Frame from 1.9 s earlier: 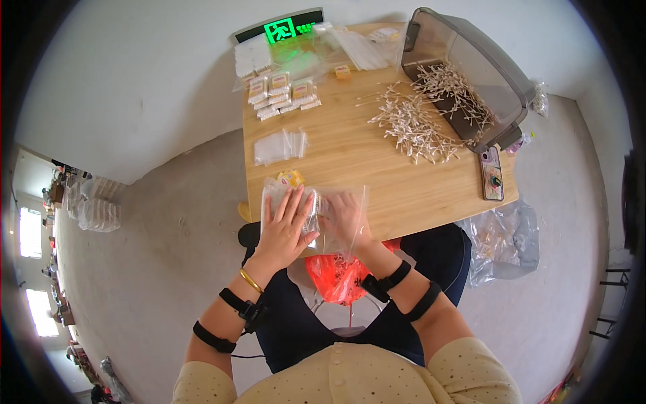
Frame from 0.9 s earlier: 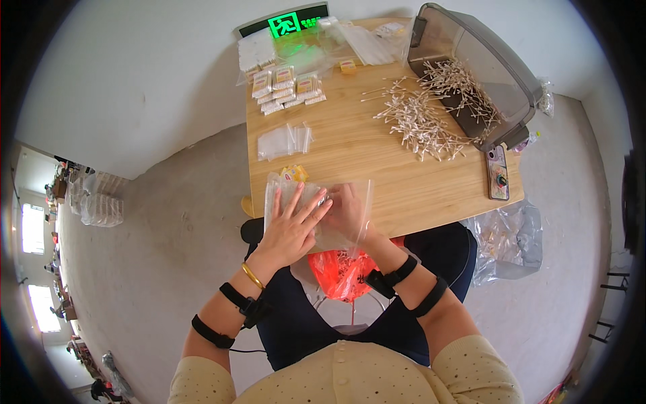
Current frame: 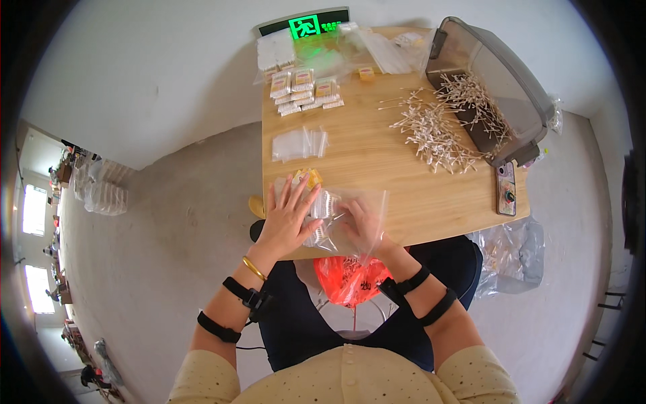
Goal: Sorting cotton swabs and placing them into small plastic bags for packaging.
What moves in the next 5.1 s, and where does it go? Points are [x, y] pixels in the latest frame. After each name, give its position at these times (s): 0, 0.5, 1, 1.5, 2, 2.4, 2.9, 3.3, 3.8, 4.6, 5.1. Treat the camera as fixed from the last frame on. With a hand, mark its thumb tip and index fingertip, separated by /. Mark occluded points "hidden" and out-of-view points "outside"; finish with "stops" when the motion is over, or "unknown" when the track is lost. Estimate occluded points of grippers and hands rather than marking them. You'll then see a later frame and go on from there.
large clear zip bag: [331, 220] [332, 218] [334, 216] [334, 216] [334, 216] [334, 216] [332, 217] [327, 216] [319, 216] [315, 215] [315, 220]
bunch of cotton swab packets: [326, 91] [326, 91] [326, 91] [339, 91] [377, 102] [423, 193] [359, 222] [338, 223] [327, 218] [324, 215] [319, 217]
left hand: [320, 221]/[316, 185] [326, 223]/[334, 195] [330, 228]/[337, 196] [340, 234]/[346, 200] [335, 232]/[340, 199] [328, 225]/[334, 195] [328, 223]/[334, 194] [324, 234]/[329, 194] [314, 255]/[290, 227] [363, 273]/[344, 263] [369, 261]/[359, 259]
right hand: [344, 228]/[340, 207] [346, 231]/[340, 208] [393, 173]/[394, 179] [336, 95]/[354, 88] [381, 110]/[395, 107] [419, 202]/[433, 194] [355, 231]/[364, 214] [335, 234]/[331, 218] [335, 230]/[330, 213] [324, 230]/[324, 210] [323, 230]/[321, 215]

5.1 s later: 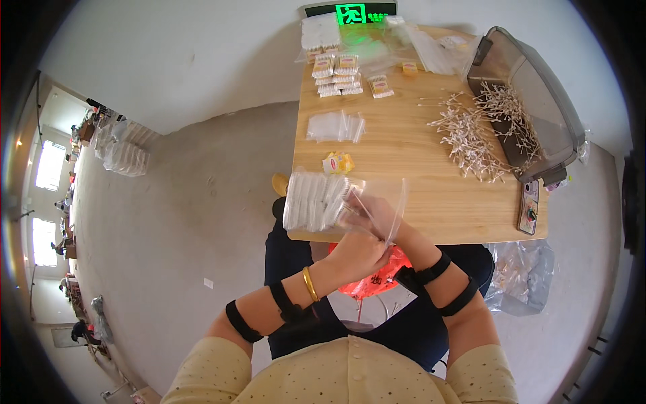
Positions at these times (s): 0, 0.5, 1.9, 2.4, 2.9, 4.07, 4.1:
left hand: [388, 254]/[378, 251] [327, 225]/[321, 177] [348, 228]/[353, 185] [359, 230]/[365, 186] [362, 223]/[369, 190] [368, 226]/[373, 191] [368, 226]/[373, 192]
right hand: [347, 217]/[346, 202] [357, 220]/[353, 205] [359, 219]/[358, 197] [351, 228]/[349, 204] [433, 195]/[432, 190] [385, 83]/[399, 80] [386, 87]/[400, 82]

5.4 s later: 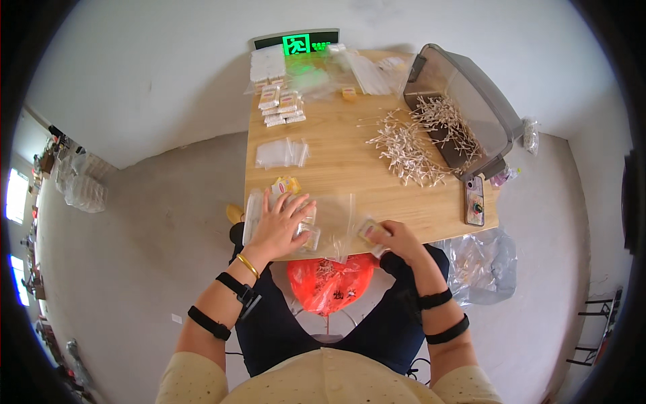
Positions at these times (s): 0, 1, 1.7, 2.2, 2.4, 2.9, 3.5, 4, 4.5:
bunch of cotton swab packets: [373, 234] [311, 219] [315, 221] [308, 218] [308, 218] [310, 224] hidden hidden hidden
left hand: [307, 234]/[313, 204] [307, 234]/[312, 197] [315, 234]/[321, 201] [257, 217]/[235, 194] [265, 224]/[242, 197] [306, 232]/[309, 201] [308, 229]/[310, 201] [308, 228]/[309, 204] [297, 229]/[308, 207]
right hand: [371, 236]/[373, 232] [308, 216]/[304, 204] [309, 222]/[311, 207] [316, 222]/[316, 208] [318, 219]/[317, 208] [321, 220]/[318, 210] [314, 226]/[308, 213] [320, 231]/[311, 217] [307, 235]/[305, 227]

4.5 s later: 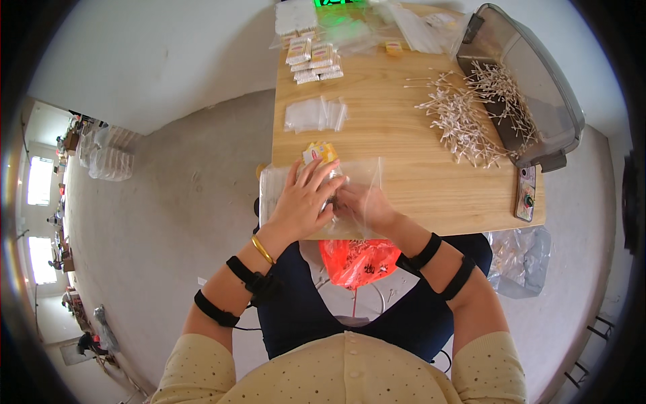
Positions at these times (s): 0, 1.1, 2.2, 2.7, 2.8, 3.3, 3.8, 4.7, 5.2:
bunch of cotton swab packets: [299, 50] [299, 50] [307, 51] [310, 50] [368, 82] [386, 207] [344, 188] hidden hidden
left hand: [329, 205]/[342, 180] [327, 207]/[337, 180] [348, 212]/[339, 192] [350, 211]/[341, 188] [352, 211]/[342, 188] [341, 206]/[336, 183] [344, 210]/[341, 165] [348, 216]/[350, 183] [354, 221]/[355, 189]
right hand: [341, 210]/[338, 201] [347, 208]/[338, 196] [305, 53]/[324, 50] [318, 59]/[332, 51] [379, 98]/[394, 89] [382, 206]/[394, 192] [347, 186]/[338, 170] [376, 165]/[373, 165] [327, 56]/[351, 53]

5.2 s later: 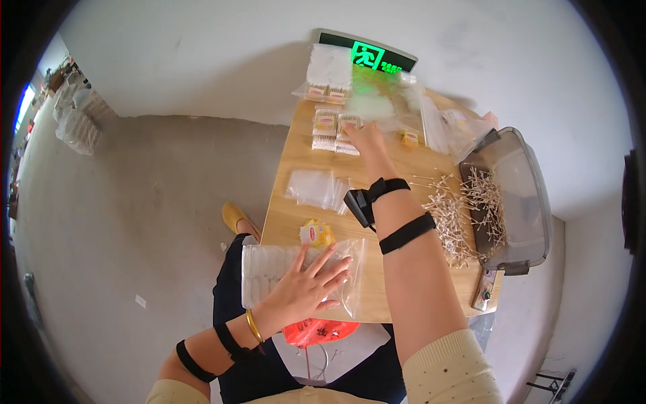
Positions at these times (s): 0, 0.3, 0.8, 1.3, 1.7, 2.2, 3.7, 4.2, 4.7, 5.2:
large clear zip bag: [303, 278] [303, 278] [303, 278] [302, 276] [296, 273] [295, 279] [295, 277] [293, 277] stops
bunch of cotton swab packets: [349, 126] [356, 130] [409, 266] [343, 282] [336, 276] [326, 279] [335, 273] [328, 274] [323, 277] [322, 275]
left hand: [338, 304]/[345, 274] [342, 304]/[349, 274] [333, 297]/[346, 268] [338, 300]/[346, 260] [344, 303]/[328, 292] [354, 316]/[347, 314] [313, 296]/[323, 262] [313, 297]/[320, 253] [312, 303]/[324, 260] [320, 295]/[328, 264]
right hand: [343, 123]/[364, 127] [350, 126]/[362, 129] [398, 268]/[413, 256] [332, 287]/[327, 270] [334, 291]/[327, 278] [320, 297]/[309, 279] [313, 299]/[320, 281] [321, 284]/[335, 270] [318, 279]/[327, 255] [317, 293]/[327, 260]

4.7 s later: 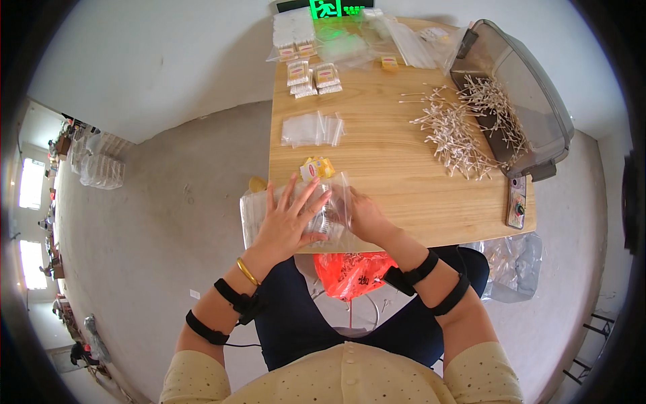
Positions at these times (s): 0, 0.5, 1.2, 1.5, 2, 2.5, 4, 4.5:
large clear zip bag: [297, 216] [298, 215] [296, 218] [295, 218] [295, 218] [295, 218] [330, 223] [367, 248]
bunch of cotton swab packets: [326, 78] [326, 78] [326, 78] [326, 78] [332, 81] [389, 138] [367, 216] [360, 228]
left hand: [326, 239]/[326, 192] [330, 229]/[330, 195] [327, 217]/[328, 199] [328, 218]/[328, 198] [335, 224]/[332, 205] [334, 221]/[331, 202] [344, 208]/[346, 204] [325, 230]/[324, 229]
right hand: [331, 216]/[335, 190] [335, 232]/[337, 196] [364, 195]/[368, 187] [361, 111]/[366, 107] [333, 74]/[352, 76] [392, 139]/[394, 142] [360, 220]/[360, 203] [351, 223]/[367, 194]

